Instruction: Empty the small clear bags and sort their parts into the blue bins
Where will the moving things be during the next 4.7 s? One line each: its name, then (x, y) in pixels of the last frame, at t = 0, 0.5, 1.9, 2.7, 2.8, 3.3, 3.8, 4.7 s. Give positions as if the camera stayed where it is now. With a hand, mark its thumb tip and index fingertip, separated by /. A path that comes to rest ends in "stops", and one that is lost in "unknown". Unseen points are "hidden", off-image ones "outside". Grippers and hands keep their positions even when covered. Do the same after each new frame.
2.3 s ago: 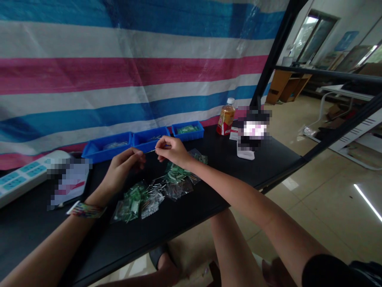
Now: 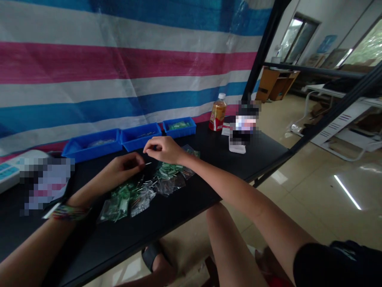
small silver metal pin: (147, 163) (139, 152) (141, 148) hidden hidden hidden hidden hidden
small silver metal pin: hidden hidden hidden hidden hidden hidden (141, 162) (140, 151)
left hand: (146, 168)/(143, 168) (139, 158)/(135, 157) (137, 152)/(132, 157) (143, 172)/(145, 172) (141, 172)/(145, 173) (136, 162)/(139, 163) (137, 157)/(138, 166) (136, 152)/(135, 156)
right hand: (145, 152)/(145, 156) (134, 155)/(140, 152) (136, 145)/(147, 144) (162, 136)/(157, 138) (156, 143)/(151, 146) (147, 177)/(144, 181) (148, 160)/(146, 162) (143, 150)/(146, 147)

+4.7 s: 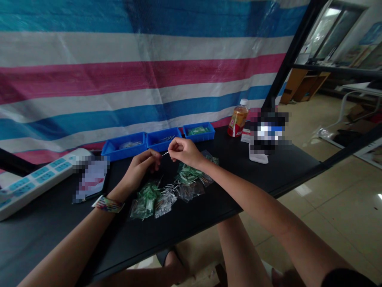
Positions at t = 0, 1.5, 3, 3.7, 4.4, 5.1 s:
right hand: (167, 154)/(170, 151) (168, 161)/(162, 163) (165, 152)/(166, 158) (166, 153)/(168, 152) (167, 148)/(174, 148) (162, 184)/(165, 185)

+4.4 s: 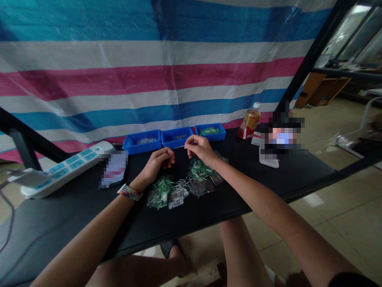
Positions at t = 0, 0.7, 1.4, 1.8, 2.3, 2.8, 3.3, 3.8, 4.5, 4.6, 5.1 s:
left hand: (174, 153)/(172, 158) (170, 154)/(169, 158) (173, 155)/(173, 159) (173, 151)/(174, 157) (176, 153)/(172, 155) (172, 149)/(173, 155) (176, 156)/(174, 155) (166, 149)/(166, 147) (169, 152)/(170, 150) (170, 152)/(170, 150) (172, 153)/(173, 152)
right hand: (181, 145)/(187, 145) (175, 178)/(177, 180) (177, 170)/(176, 167) (178, 152)/(177, 151) (180, 149)/(181, 148) (176, 152)/(182, 150) (176, 149)/(183, 149) (186, 142)/(185, 134) (183, 177)/(179, 184) (183, 178)/(180, 183) (181, 172)/(174, 172)

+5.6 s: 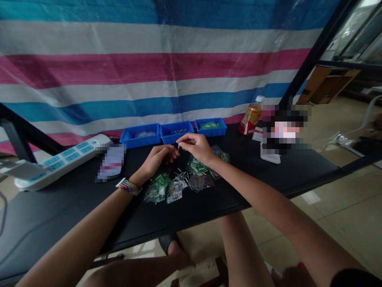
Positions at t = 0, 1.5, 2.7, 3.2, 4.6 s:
small silver metal pin: hidden hidden hidden (181, 159) (177, 146)
left hand: (175, 147)/(175, 156) (174, 147)/(170, 150) (169, 146)/(167, 148) (174, 149)/(174, 153) (175, 147)/(172, 152)
right hand: (178, 144)/(177, 143) (178, 145)/(182, 143) (181, 167)/(175, 173) (186, 154)/(182, 157) (180, 148)/(182, 145)

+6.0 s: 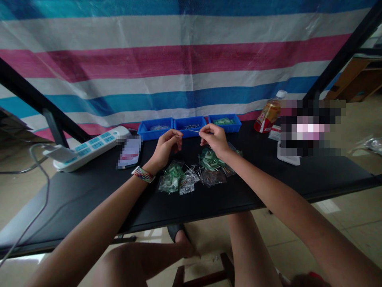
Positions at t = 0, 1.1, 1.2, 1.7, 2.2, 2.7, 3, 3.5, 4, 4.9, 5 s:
small silver metal pin: hidden (189, 148) (188, 146) (190, 142) (192, 139) (190, 139) (190, 139) (192, 139) hidden hidden hidden
small silver metal pin: hidden hidden hidden hidden hidden hidden hidden hidden hidden (191, 154) (190, 146)
left hand: (183, 138)/(182, 136) (184, 140)/(184, 141) (185, 139)/(184, 144) (190, 143)/(184, 147) (190, 143)/(186, 143) (187, 138)/(185, 145) (186, 140)/(184, 143) (185, 140)/(186, 144) (185, 139)/(184, 144) (186, 141)/(186, 146) (187, 141)/(187, 147)
right hand: (198, 132)/(201, 132) (195, 149)/(193, 150) (193, 148)/(193, 146) (193, 145)/(195, 143) (193, 140)/(197, 139) (193, 142)/(197, 139) (194, 140)/(197, 138) (195, 138)/(199, 138) (197, 140)/(195, 140) (191, 150)/(191, 149) (189, 144)/(193, 143)

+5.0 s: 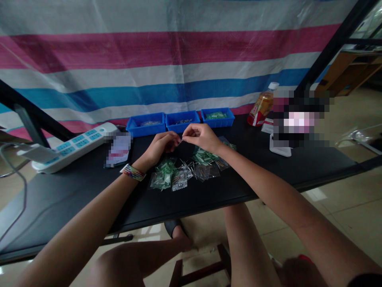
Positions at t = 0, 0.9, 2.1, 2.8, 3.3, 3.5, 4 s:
small silver metal pin: (181, 141) (182, 133) hidden hidden hidden hidden hidden
small silver metal pin: hidden hidden hidden hidden (184, 144) (180, 137) (181, 136)
left hand: (178, 136)/(179, 142) (177, 134)/(176, 139) (169, 131)/(168, 130) (174, 134)/(173, 133) (182, 142)/(181, 143) (185, 144)/(183, 143) (183, 139)/(179, 138)
right hand: (181, 139)/(184, 138) (185, 134)/(189, 132) (191, 124)/(189, 118) (181, 161)/(181, 162) (181, 138)/(183, 135) (179, 136)/(185, 135) (182, 134)/(185, 138)

